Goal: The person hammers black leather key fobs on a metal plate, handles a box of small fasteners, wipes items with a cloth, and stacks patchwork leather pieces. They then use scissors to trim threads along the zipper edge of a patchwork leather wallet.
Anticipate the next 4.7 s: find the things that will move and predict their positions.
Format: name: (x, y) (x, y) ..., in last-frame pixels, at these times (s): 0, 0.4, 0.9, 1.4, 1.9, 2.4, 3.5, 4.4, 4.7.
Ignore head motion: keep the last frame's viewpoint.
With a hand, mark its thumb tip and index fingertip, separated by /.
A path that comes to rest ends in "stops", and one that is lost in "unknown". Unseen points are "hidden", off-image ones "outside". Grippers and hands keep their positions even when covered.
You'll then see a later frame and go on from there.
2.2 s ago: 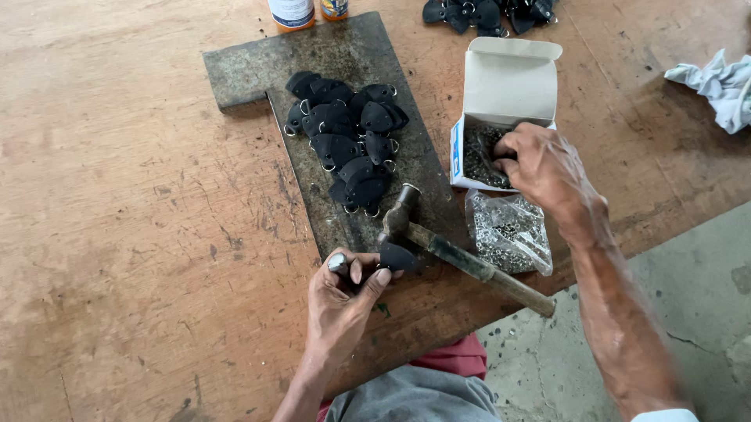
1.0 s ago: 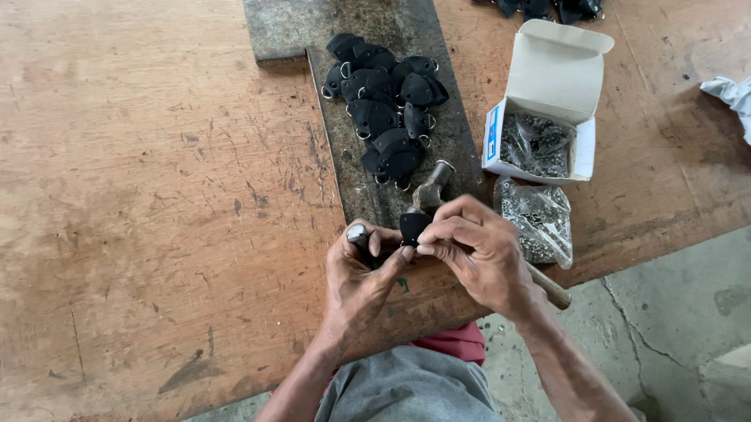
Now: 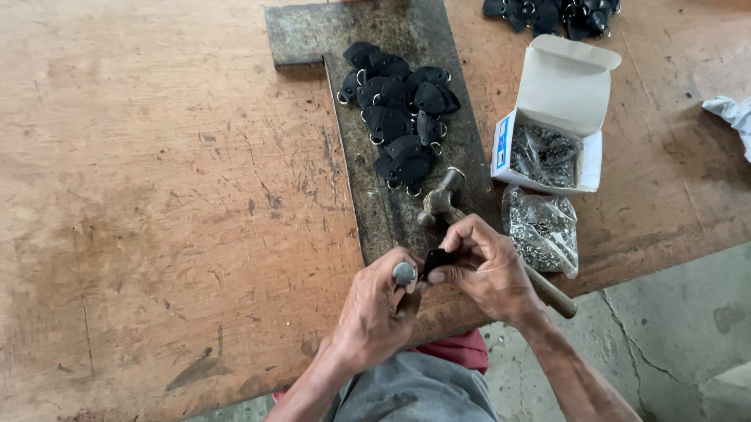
black leather key fob with D-ring: (437, 261) (415, 275) (391, 258) (393, 265) (396, 268) hidden (400, 264) (410, 169) (405, 171)
steel rivet punch: (404, 275) (371, 275) (322, 247) (374, 236) (388, 240) (405, 243) (391, 242) (356, 152) (350, 166)
ball-peen hammer: (490, 249) (490, 249) (490, 249) (490, 249) (476, 232) (510, 240) (485, 260) (467, 255) (473, 256)
left hand: (416, 290)/(414, 282) (414, 292)/(388, 279) (342, 263)/(334, 245) (383, 251)/(383, 241) (391, 252)/(394, 233) (402, 255)/(402, 235) (396, 252)/(386, 233) (396, 180)/(368, 163) (369, 167)/(363, 168)
right hand: (433, 277)/(447, 253) (430, 277)/(425, 264) (400, 252)/(397, 236) (398, 246)/(391, 230) (452, 234)/(464, 207) (511, 250)/(504, 244) (468, 264)/(470, 224) (451, 274)/(455, 230) (460, 255)/(463, 215)

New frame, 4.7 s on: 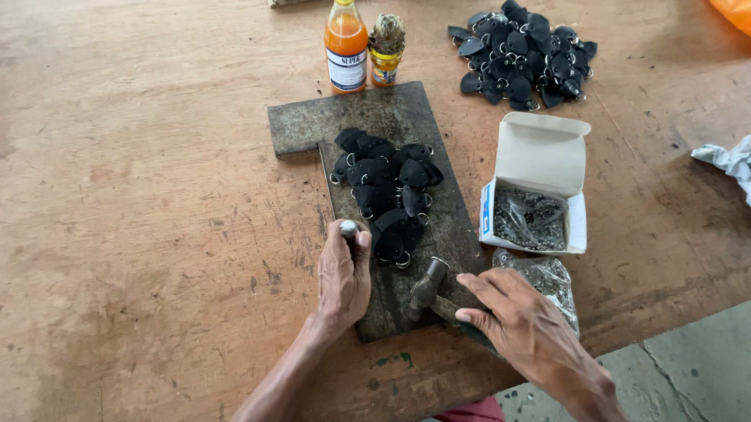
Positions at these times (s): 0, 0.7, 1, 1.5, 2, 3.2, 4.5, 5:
steel rivet punch: (349, 232) (431, 274) (498, 324) hidden hidden hidden hidden hidden
ball-peen hammer: (466, 322) (491, 336) stops
clear plastic bag of rivets: (542, 285) (542, 285) (536, 296) (574, 227) (544, 210) hidden hidden hidden
white cardboard fastener box: (534, 200) (534, 200) (534, 200) (534, 200) (533, 202) (530, 225) (521, 242) (507, 263)
white wiping cloth: (729, 162) (729, 162) (729, 162) (729, 162) (729, 162) (729, 162) outside (630, 56)
left hand: (366, 232)/(362, 233) (424, 286)/(427, 269) (485, 311)/(497, 307) (517, 208)/(537, 213) (500, 223)/(529, 223) (482, 227)/(485, 201) (495, 286)/(520, 228) (486, 285)/(503, 254)
right hand: (460, 316)/(461, 274) (541, 323)/(551, 291) (558, 333)/(560, 311) (574, 264)/(580, 250) (526, 263)/(523, 239) (540, 268)/(537, 257) (709, 194)/outside (651, 83)/(652, 57)

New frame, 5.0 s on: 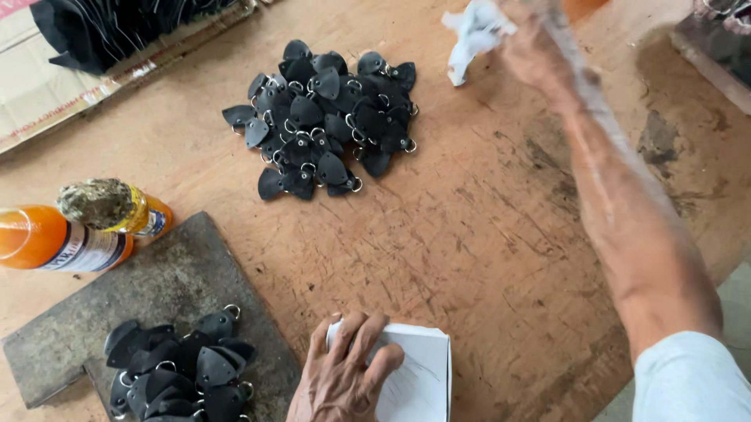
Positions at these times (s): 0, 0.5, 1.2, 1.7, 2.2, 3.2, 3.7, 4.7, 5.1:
white cardboard fastener box: (399, 373) (393, 380) (394, 377) outside outside (436, 339) (298, 400) outside outside
white wiping cloth: (475, 35) (692, 252) (576, 172) (367, 243) outside (564, 382) (502, 355) (469, 372) (469, 372)
small yellow jar with crusted top: (117, 210) (117, 210) (117, 210) (117, 210) (117, 210) (117, 210) (117, 210) (117, 210) (166, 177)
left hand: (394, 390)/(399, 349) (414, 410)/(389, 357) (360, 412)/(391, 323) outside outside (404, 358)/(429, 279) outside/(272, 337) outside outside
right hand: (513, 50)/(505, 19) outside/(722, 202) (599, 211)/(585, 183) (406, 243)/(362, 240) outside (602, 406)/(557, 379) (523, 381)/(506, 346) (233, 231)/(222, 150) (194, 190)/(166, 136)

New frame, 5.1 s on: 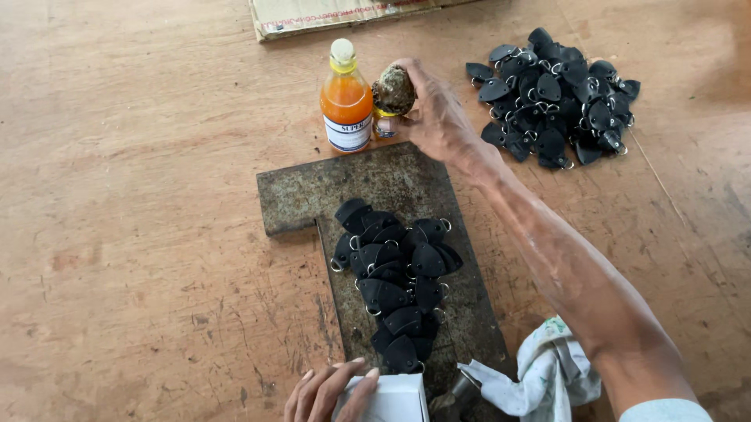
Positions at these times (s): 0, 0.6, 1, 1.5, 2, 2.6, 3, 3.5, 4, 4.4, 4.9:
glass bottle of orange liquid: (346, 105) (343, 102) (348, 110) (425, 156) (385, 160) (339, 175) (328, 181) (330, 183) (348, 166) stops
small yellow jar with crusted top: (392, 102) (514, 225) (496, 238) (496, 238) (476, 184) (427, 168) stops
large pile of black key fobs: (554, 100) (554, 100) (554, 100) (554, 100) (554, 100) (554, 100) (599, 100) (625, 91) (628, 111) stops
left hand: (383, 412)/(376, 370) (370, 125)/(326, 77) (374, 149)/(326, 95) (436, 198)/(401, 137) (399, 197)/(366, 138) (361, 219)/(330, 180) (351, 224)/(331, 198) (351, 225)/(330, 197) (371, 204)/(324, 157) (362, 284)/(337, 221) (359, 328)/(351, 229)
right hand: (385, 124)/(395, 69) (492, 251)/(513, 189) (517, 223)/(510, 165) (451, 125)/(458, 97) (461, 204)/(467, 139) (452, 139)/(447, 89) (506, 98)/(500, 73) (533, 55)/(545, 31) (523, 195)/(539, 126) (421, 376)/(389, 237) (389, 349)/(372, 229)

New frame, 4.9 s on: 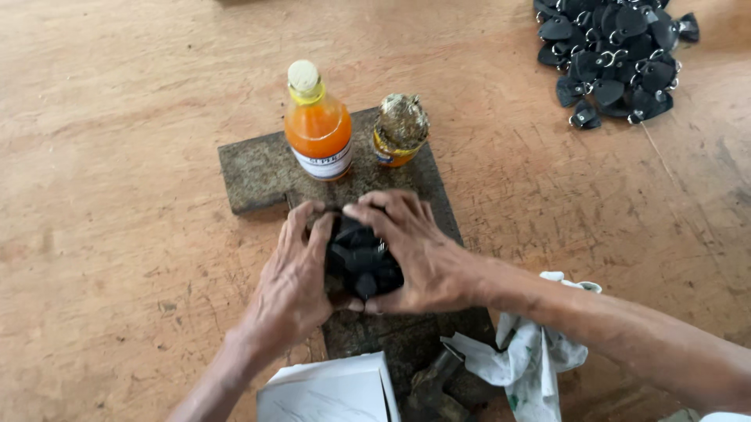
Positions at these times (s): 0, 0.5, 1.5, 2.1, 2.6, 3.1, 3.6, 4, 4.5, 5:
white cardboard fastener box: (329, 393) (329, 393) (329, 393) (329, 393) (329, 393) (329, 393) (329, 393) (329, 393) (340, 404) (373, 348)
white wiping cloth: (530, 349) (530, 349) (530, 349) (530, 349) (530, 349) (530, 349) (530, 349) (569, 254) (502, 279) (616, 364)
small pile of black key fobs: (361, 256) (438, 227) (424, 68) (436, 71) (423, 34) (419, 34) (434, 60) stops
left hand: (342, 305)/(330, 203) (399, 265)/(402, 183) (439, 208)/(439, 168) (406, 211)/(426, 189) (414, 209)/(430, 188) (421, 211)/(432, 193) (413, 204)/(427, 198) outside/(318, 323) outside/(305, 343) (367, 376)/(339, 299)
right hand: (374, 324)/(350, 202) (431, 274)/(423, 197) (427, 98)/(448, 6) (433, 195)/(426, 136) (391, 86)/(386, 47) (377, 84)/(388, 18) (483, 174)/(479, 114) (576, 241)/(569, 217) (520, 311)/(502, 291) (657, 369)/(625, 331)

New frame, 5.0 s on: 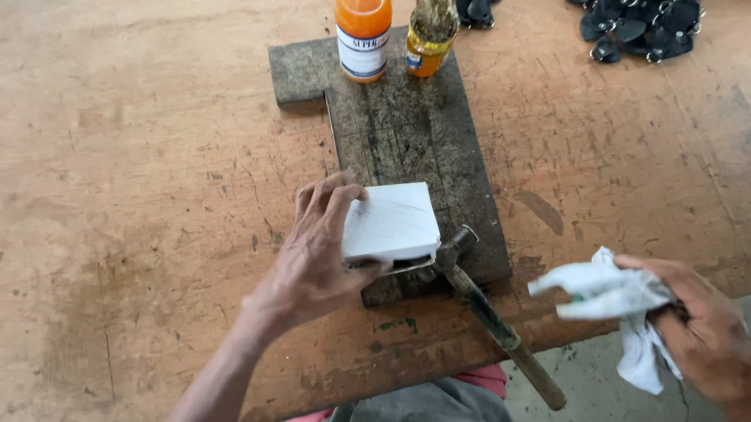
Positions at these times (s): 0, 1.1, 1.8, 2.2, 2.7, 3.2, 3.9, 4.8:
white cardboard fastener box: (390, 226) (397, 175) (428, 141) stops
white wiping cloth: (614, 307) (599, 244) (592, 266) (365, 216) outside (223, 96) (282, 163) (285, 85)
glass bottle of orange liquid: (363, 33) (363, 33) (363, 33) (363, 33) (161, 10) outside hidden hidden
left hand: (379, 274)/(360, 199) (389, 225)/(398, 191) (347, 185)/(334, 147) (385, 89)/(343, 0) (245, 57)/outside (120, 177)/outside outside (78, 416)/outside
right hand: (653, 310)/(625, 274) (422, 213)/(426, 168) (613, 298)/(597, 249) (446, 255)/(394, 214) outside (199, 102)/(188, 101) (276, 206)/(286, 153) (270, 158)/(251, 143)

